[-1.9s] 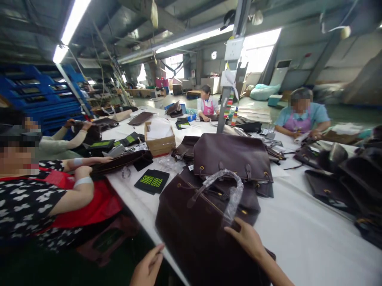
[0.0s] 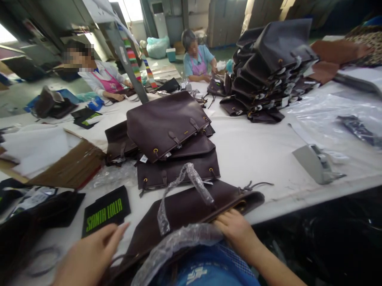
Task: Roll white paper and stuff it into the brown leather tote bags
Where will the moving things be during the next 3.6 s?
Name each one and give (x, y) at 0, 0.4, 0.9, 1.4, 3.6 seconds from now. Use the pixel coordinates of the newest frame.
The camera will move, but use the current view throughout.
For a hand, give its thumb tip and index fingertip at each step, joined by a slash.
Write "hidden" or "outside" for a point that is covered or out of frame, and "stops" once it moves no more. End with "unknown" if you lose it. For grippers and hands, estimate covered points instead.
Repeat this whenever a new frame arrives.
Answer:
dark brown leather tote bag: (188, 216) (195, 210) (188, 222) (185, 214) (196, 215)
right hand: (220, 225)/(209, 224) (221, 223)/(211, 222) (224, 261)/(216, 263) (234, 223)/(224, 225) (237, 197)/(222, 191)

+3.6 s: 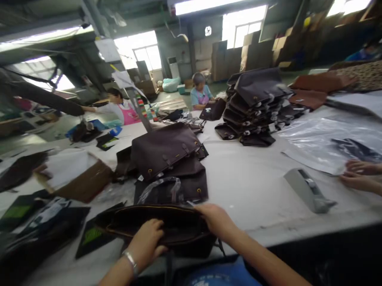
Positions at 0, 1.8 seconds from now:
dark brown leather tote bag: (167, 228) (174, 243)
right hand: (205, 214)/(193, 208) (163, 269)/(159, 275)

